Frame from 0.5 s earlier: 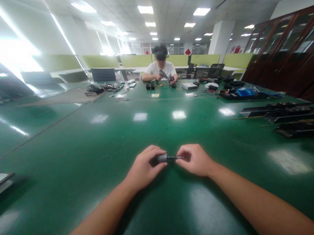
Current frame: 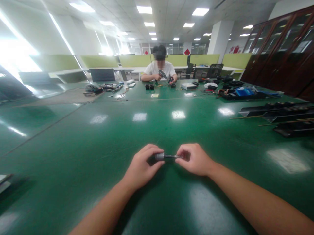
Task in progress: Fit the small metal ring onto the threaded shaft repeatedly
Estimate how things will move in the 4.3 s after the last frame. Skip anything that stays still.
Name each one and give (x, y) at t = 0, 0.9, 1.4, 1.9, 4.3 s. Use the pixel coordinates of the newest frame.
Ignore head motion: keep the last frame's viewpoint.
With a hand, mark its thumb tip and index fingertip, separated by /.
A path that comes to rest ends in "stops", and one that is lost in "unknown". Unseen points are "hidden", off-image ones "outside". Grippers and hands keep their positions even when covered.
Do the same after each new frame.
threaded metal shaft with silver collar: (161, 157) hidden hidden outside (109, 156)
small metal ring: (178, 157) (176, 158) (176, 159) (173, 162) hidden
right hand: (178, 161)/(179, 160) (175, 163)/(175, 161) (173, 165)/(174, 163) (172, 167)/(172, 165) (171, 176)/(172, 172)

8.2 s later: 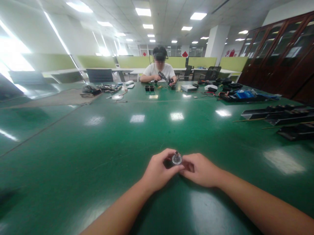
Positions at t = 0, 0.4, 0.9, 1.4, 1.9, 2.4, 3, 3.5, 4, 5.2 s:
left hand: (183, 167)/(180, 157) (181, 164)/(179, 155) (178, 162)/(181, 151) (179, 164)/(179, 156) (181, 166)/(180, 159) (181, 165)/(180, 157) (180, 165)/(179, 157) (180, 165)/(179, 158) (179, 164)/(178, 157) (174, 161)/(174, 153)
right hand: (183, 172)/(182, 172) (183, 171)/(181, 170) (184, 165)/(180, 155) (185, 165)/(182, 156) (183, 163)/(181, 163) (185, 163)/(182, 161) (185, 163)/(182, 161) (185, 164)/(182, 162) (184, 163)/(182, 161) (186, 160)/(184, 159)

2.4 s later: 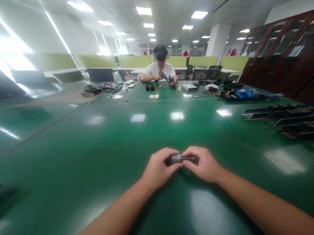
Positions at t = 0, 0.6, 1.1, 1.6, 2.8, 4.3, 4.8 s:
threaded metal shaft with silver collar: (178, 159) (178, 159) (178, 158) (177, 158) (173, 155) (116, 154) (84, 181)
small metal ring: hidden hidden hidden hidden (186, 155) (184, 159) (181, 164)
left hand: (181, 164)/(180, 156) (180, 164)/(180, 156) (180, 164)/(179, 157) (179, 163)/(178, 156) (174, 160)/(174, 152) (122, 158)/(119, 152) unknown
right hand: (185, 162)/(182, 160) (185, 162)/(182, 160) (185, 162)/(182, 160) (185, 162)/(182, 160) (186, 159)/(184, 158) (183, 164)/(182, 161) (180, 169)/(179, 166)

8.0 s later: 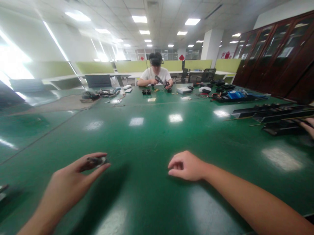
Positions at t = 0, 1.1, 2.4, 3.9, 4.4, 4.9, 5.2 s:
threaded metal shaft with silver collar: (98, 161) (163, 160) (165, 159) (164, 153) (165, 158) stops
left hand: (111, 162)/(105, 156) (169, 166)/(168, 156) (168, 164)/(169, 157) (166, 160)/(169, 151) (166, 163)/(167, 157) (167, 165)/(167, 158) (168, 165)/(168, 158)
right hand: (170, 175)/(170, 172) (175, 173)/(175, 169) (174, 172)/(174, 169) (174, 172)/(174, 167) (175, 165)/(170, 156) (175, 164)/(171, 159) (174, 163)/(171, 161)

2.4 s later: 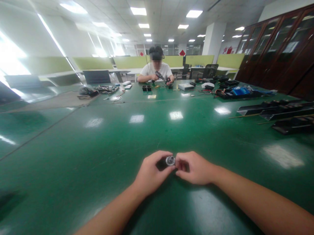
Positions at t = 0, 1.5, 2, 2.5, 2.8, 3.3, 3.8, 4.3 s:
left hand: (173, 166)/(174, 157) (170, 161)/(173, 151) (170, 164)/(171, 158) (171, 166)/(172, 159) stops
right hand: (179, 174)/(179, 171) (179, 173)/(179, 169) (179, 166)/(175, 156) (180, 165)/(175, 160) (179, 164)/(176, 162) stops

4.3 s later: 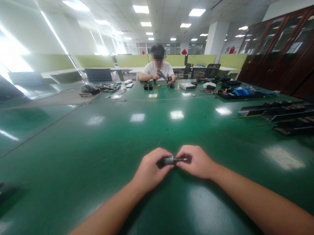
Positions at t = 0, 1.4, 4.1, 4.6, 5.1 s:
threaded metal shaft with silver collar: (171, 161) (164, 155) outside (67, 189) (102, 165)
left hand: (172, 164)/(173, 159) (164, 159)/(164, 152) unknown
right hand: (179, 164)/(178, 162) (181, 157)/(181, 155) (175, 186)/(171, 178) (175, 188)/(172, 180) (177, 152)/(179, 159)

